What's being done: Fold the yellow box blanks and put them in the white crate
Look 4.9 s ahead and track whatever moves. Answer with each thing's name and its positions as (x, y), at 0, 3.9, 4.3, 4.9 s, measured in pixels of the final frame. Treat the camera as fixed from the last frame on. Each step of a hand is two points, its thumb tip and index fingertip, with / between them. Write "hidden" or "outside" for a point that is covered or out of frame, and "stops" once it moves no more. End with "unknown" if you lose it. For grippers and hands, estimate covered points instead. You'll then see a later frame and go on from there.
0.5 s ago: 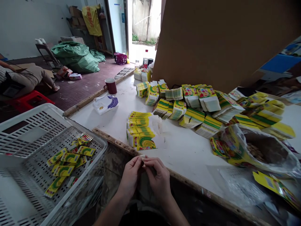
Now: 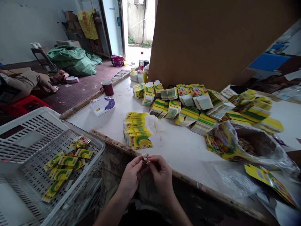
peanut: hidden hidden (195, 139) (154, 164)

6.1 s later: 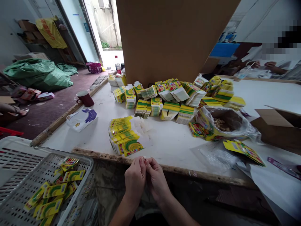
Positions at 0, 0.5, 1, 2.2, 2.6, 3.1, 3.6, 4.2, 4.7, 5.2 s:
right hand: (146, 161)/(146, 166) (147, 160)/(144, 162) (146, 167)/(145, 164) unknown

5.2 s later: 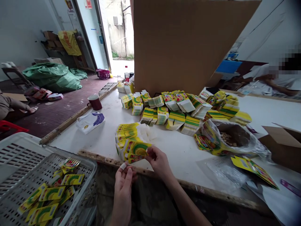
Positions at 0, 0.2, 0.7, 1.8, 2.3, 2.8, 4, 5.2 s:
yellow box blank: (138, 151) (129, 166) (127, 164) (136, 173) (136, 173) (136, 173) hidden hidden
yellow box blank: hidden (137, 153) (137, 153) (137, 153) (137, 153) (137, 153) (136, 152) (128, 166)
left hand: (131, 167)/(127, 162) (125, 168)/(130, 157) (118, 164)/(126, 157) (139, 177)/(138, 162) unknown
right hand: (146, 157)/(147, 155) (140, 174)/(144, 171) (136, 173)/(135, 166) (144, 175)/(146, 154) unknown

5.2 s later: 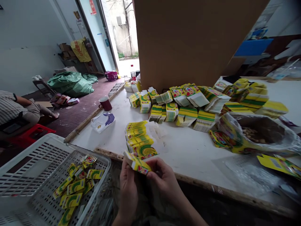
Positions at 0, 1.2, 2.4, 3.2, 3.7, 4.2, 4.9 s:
yellow box blank: (138, 164) (149, 173) (92, 168) hidden hidden hidden hidden
yellow box blank: (146, 151) (146, 151) (146, 150) (130, 168) (146, 164) (157, 175) (144, 171)
left hand: (129, 165)/(135, 158) (154, 184)/(148, 165) (99, 164)/(111, 157) (118, 167)/(134, 162) (144, 175)/(130, 146) (157, 186)/(154, 163) (147, 179)/(140, 158)
right hand: (146, 172)/(145, 167) (148, 179)/(145, 154) (155, 154)/(154, 149) (138, 190)/(145, 176) (159, 164)/(153, 165) (151, 170)/(147, 158) (153, 176)/(143, 165)

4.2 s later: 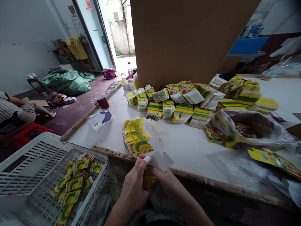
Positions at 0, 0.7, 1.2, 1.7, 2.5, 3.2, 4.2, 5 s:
yellow box blank: (153, 169) (140, 166) (95, 160) (86, 185) stops
yellow box blank: (143, 148) (143, 148) (143, 148) (140, 146) (134, 159) (144, 162) (140, 165) (72, 168)
left hand: (152, 180)/(149, 158) (143, 173)/(136, 154) (97, 172)/(103, 151) (127, 156)/(126, 153) (130, 161)/(131, 155) (145, 177)/(137, 155) (142, 175)/(137, 156) (89, 161)/(102, 155)
right hand: (146, 164)/(142, 154) (148, 170)/(139, 160) (149, 157)/(149, 147) (152, 150)/(152, 148) (141, 170)/(142, 164) (152, 160)/(154, 142) (150, 171)/(139, 169) (151, 150)/(148, 145)

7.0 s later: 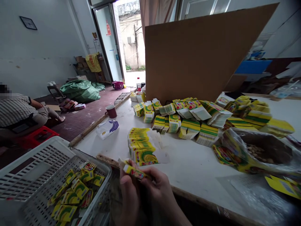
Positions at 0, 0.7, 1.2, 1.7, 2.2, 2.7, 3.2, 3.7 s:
yellow box blank: (133, 171) (146, 179) (149, 183) (147, 185) (147, 184) (87, 175) (65, 209) (65, 209)
yellow box blank: (147, 158) (147, 158) (147, 158) (147, 158) (147, 158) (147, 158) (148, 155) (133, 175)
left hand: (122, 177)/(134, 163) (150, 193)/(142, 164) (150, 198)/(147, 174) (148, 195)/(146, 173) (147, 196)/(142, 171) (93, 181)/(110, 165) (128, 169)/(129, 165) (121, 177)/(135, 169)
right hand: (143, 178)/(141, 173) (151, 184)/(145, 174) (148, 186)/(144, 165) (157, 189)/(148, 175) (155, 192)/(147, 183) (156, 165)/(156, 160) (156, 162)/(159, 162) (139, 194)/(143, 180)

